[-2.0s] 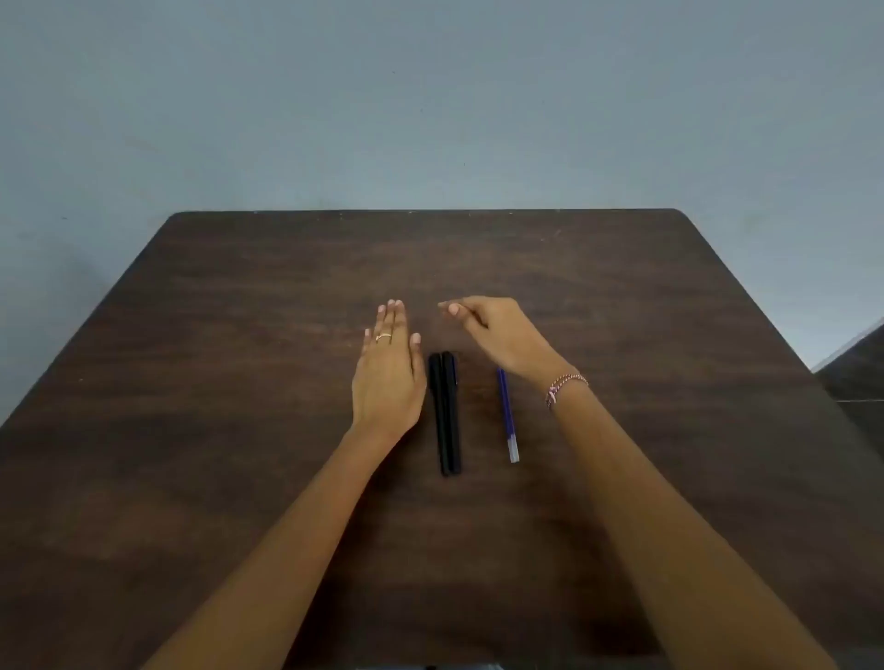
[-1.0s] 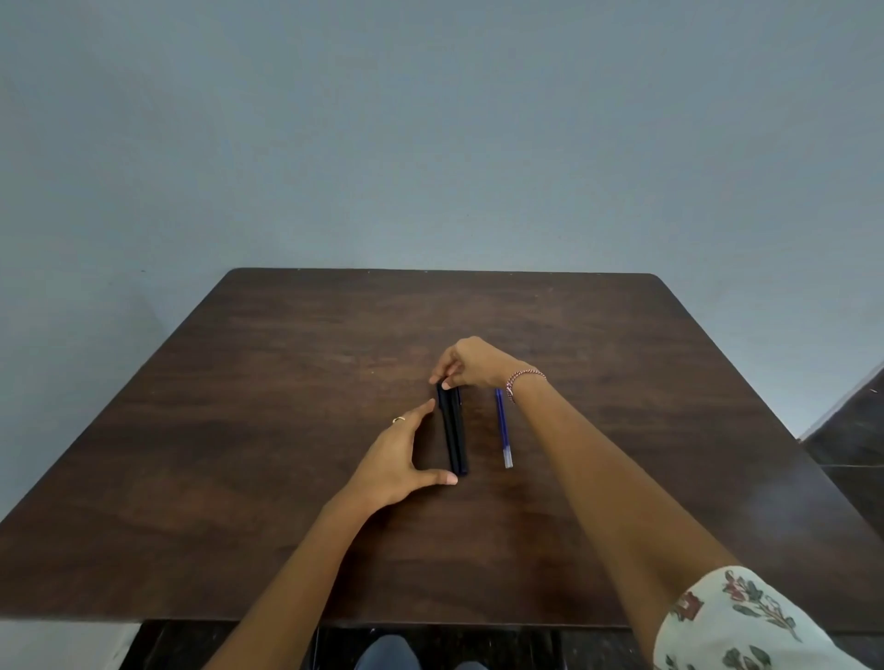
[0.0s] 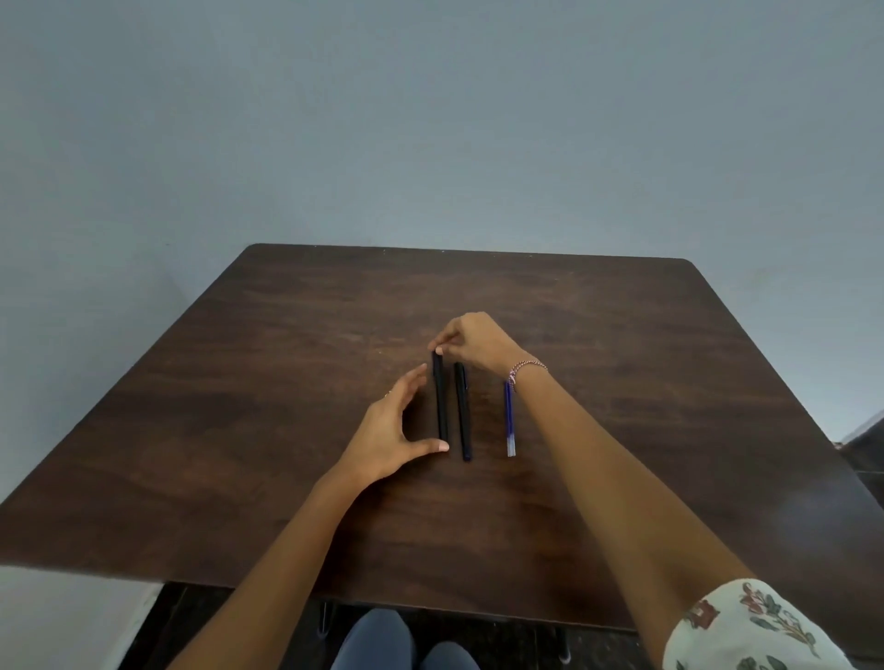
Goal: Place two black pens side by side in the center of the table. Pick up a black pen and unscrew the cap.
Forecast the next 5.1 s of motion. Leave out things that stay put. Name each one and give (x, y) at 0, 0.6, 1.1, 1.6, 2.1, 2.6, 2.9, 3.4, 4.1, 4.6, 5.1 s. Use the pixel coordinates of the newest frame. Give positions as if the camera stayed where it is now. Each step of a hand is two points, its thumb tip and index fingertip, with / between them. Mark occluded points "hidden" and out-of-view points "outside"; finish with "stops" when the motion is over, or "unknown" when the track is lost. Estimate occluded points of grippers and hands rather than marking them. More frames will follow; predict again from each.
black pen barrel: (442, 410) (463, 376) (459, 410) (458, 477) (428, 475) (414, 478) (419, 481) (412, 485) (407, 472) (403, 486) (404, 488)
black pen cap: (438, 366) (482, 315) (481, 329) (465, 400) (419, 400) (401, 398) (404, 405) (394, 409) (397, 395) (387, 409) (381, 406)
left hand: (449, 449)/(424, 365) (458, 417)/(444, 350) (457, 436)/(440, 370) (404, 404)/(423, 388) (398, 393)/(421, 382) (413, 402)/(431, 390) (415, 403)/(434, 391) (398, 396)/(415, 404) (396, 383)/(421, 387) (390, 387)/(402, 412) (388, 383)/(405, 401)
right hand: (440, 351)/(434, 346) (480, 298)/(489, 289) (472, 343)/(474, 317) (457, 436)/(450, 423) (424, 434)/(412, 430) (413, 439)/(399, 442) (418, 437)/(400, 442) (407, 440)/(398, 444) (403, 434)/(397, 436) (395, 450)/(385, 446) (393, 451)/(384, 448)

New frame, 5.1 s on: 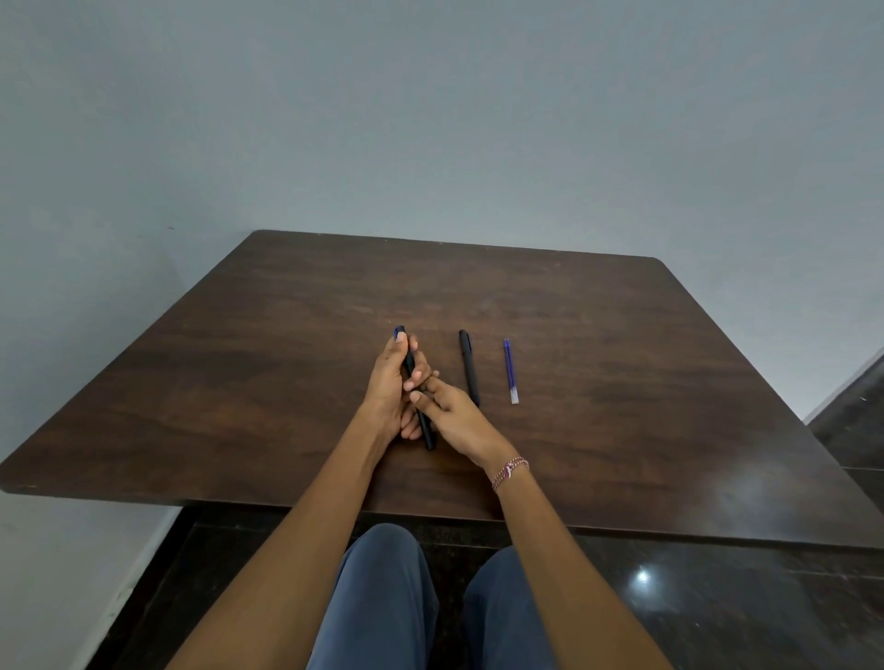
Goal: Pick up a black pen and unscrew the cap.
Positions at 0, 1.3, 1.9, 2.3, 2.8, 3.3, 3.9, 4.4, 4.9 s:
black pen barrel: (424, 420) (430, 387) (429, 387) (424, 387) (415, 414) (413, 422) (418, 408) stops
black pen cap: (405, 347) (400, 353) (399, 360) (399, 377) stops
black pen grip section with blue tip: hidden (429, 328) (436, 328) (441, 332) (411, 354) (411, 362) (427, 346) stops
left hand: (406, 334)/(423, 349) (413, 350)/(397, 343) (412, 351)/(401, 351) (389, 336)/(395, 326) (409, 342)/(423, 333) (414, 348)/(421, 342) (430, 334)/(450, 327) (428, 340)/(444, 329) (438, 334)/(437, 329)
right hand: (412, 393)/(401, 392) (424, 370)/(417, 367) (426, 370)/(423, 366) (426, 371)/(413, 369) (411, 396)/(398, 388) (405, 405)/(397, 397) (418, 392)/(397, 385) (420, 394)/(407, 388) (408, 401)/(408, 393)

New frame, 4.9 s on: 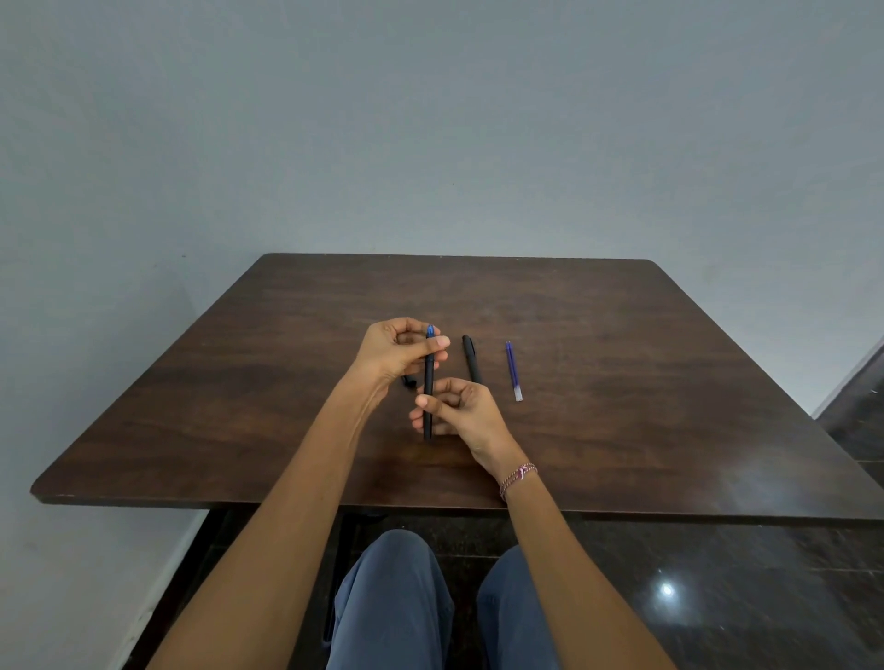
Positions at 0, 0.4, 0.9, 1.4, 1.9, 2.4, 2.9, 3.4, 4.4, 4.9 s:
black pen grip section with blue tip: (430, 347) (432, 343) (423, 348) (419, 349) (414, 350) (411, 352) (407, 357) (402, 361) (413, 353) (418, 353)
left hand: (443, 336)/(442, 331) (432, 337)/(446, 323) (418, 352)/(432, 337) (401, 350)/(420, 334) (402, 348)/(413, 333) (413, 355)/(415, 332) (412, 358)/(419, 340) (414, 357)/(407, 350) (409, 352)/(421, 333) (409, 356)/(424, 341)

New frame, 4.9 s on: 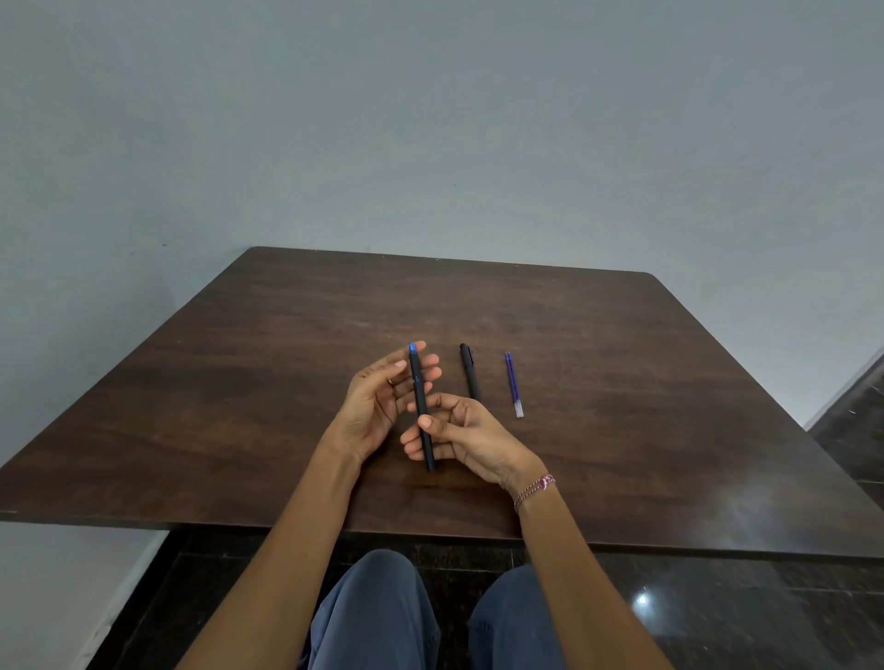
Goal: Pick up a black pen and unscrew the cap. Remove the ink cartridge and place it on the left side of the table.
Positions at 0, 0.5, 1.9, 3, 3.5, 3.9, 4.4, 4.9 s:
black pen barrel: (425, 432) (423, 429) (423, 431) (421, 431) (420, 437) (425, 425) (440, 404) (438, 399)
black pen grip section with blue tip: (416, 363) (418, 361) (419, 362) (393, 350) (364, 344) (368, 366) (374, 380) (371, 387)
thin dark ink cartridge: hidden hidden hidden (407, 381) (402, 373) (413, 361) (448, 345) (444, 339)
left hand: (405, 366)/(422, 350) (403, 358)/(423, 344) (430, 377)/(431, 347) (398, 360)/(392, 335) (367, 347)/(362, 325) (370, 368)/(355, 353) (380, 379)/(368, 373) (371, 343)/(362, 337)
right hand: (418, 421)/(404, 408) (416, 421)/(406, 406) (415, 426)/(410, 412) (413, 430)/(405, 387) (410, 440)/(401, 395) (415, 429)/(412, 383) (430, 407)/(427, 397) (430, 401)/(431, 393)

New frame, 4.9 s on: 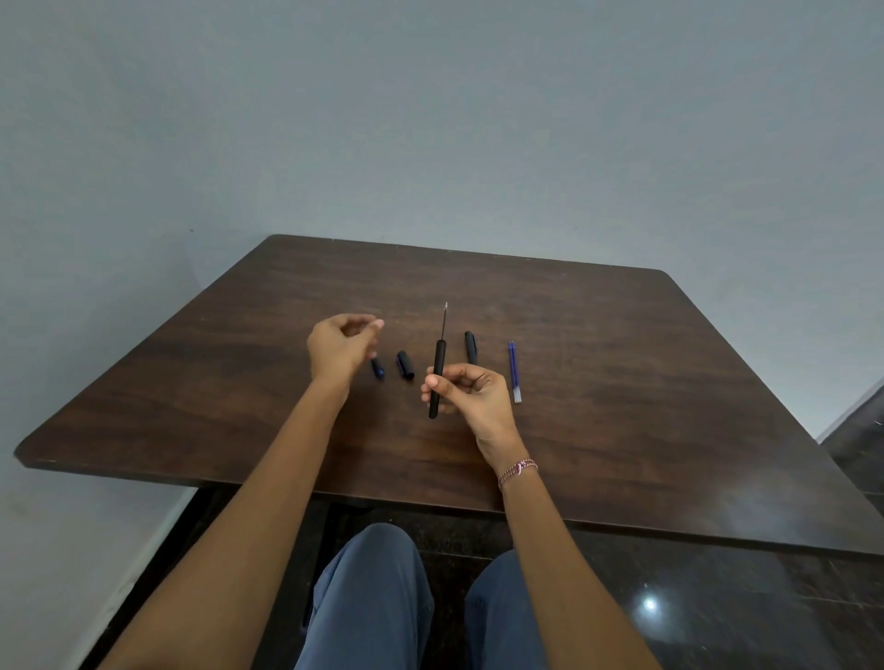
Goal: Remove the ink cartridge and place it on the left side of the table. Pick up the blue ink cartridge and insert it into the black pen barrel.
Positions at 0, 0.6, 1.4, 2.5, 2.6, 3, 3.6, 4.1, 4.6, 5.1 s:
thin dark ink cartridge: (445, 322) (430, 331) (416, 311) (352, 337) (349, 346) (344, 364) stops
left hand: (378, 325)/(369, 320) (431, 340)/(427, 339) (416, 306)/(412, 302) (356, 315)/(354, 315) (357, 325)/(354, 325) (354, 348)/(345, 346) (356, 336)/(344, 333) (421, 359)/(422, 358) (431, 379)/(433, 360) (443, 387)/(436, 363)
right hand: (429, 380)/(430, 372) (418, 386)/(424, 379) (414, 387)/(425, 381) (413, 389)/(425, 380) (414, 388)/(426, 380) (415, 387)/(424, 378) (418, 385)/(423, 377) (426, 380)/(432, 375) (434, 376)/(444, 362) (444, 366)/(445, 361)

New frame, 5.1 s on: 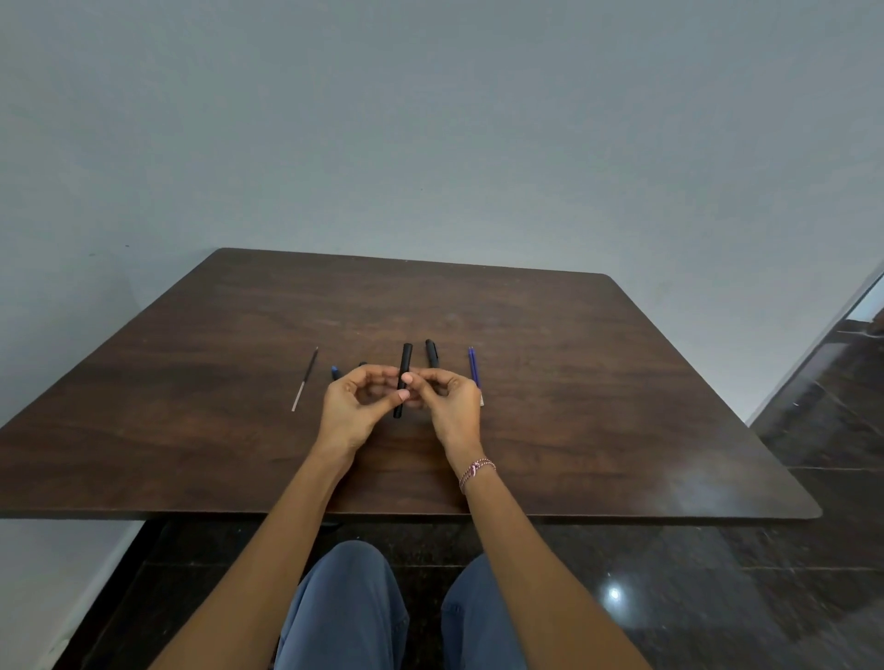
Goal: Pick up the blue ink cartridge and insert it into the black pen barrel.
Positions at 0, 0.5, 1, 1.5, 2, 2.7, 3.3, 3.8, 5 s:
blue ink cartridge: (477, 373) (477, 373) (477, 373) (476, 376) (476, 376) (480, 377) (491, 384) (473, 334) (432, 311)
right hand: (407, 374)/(408, 369) (494, 352)/(498, 354) (477, 360)/(487, 360) (476, 369)/(486, 368) (471, 358)/(487, 363) (475, 366)/(487, 364) (488, 379)/(494, 378) (484, 327)/(486, 323) (428, 316)/(432, 313)

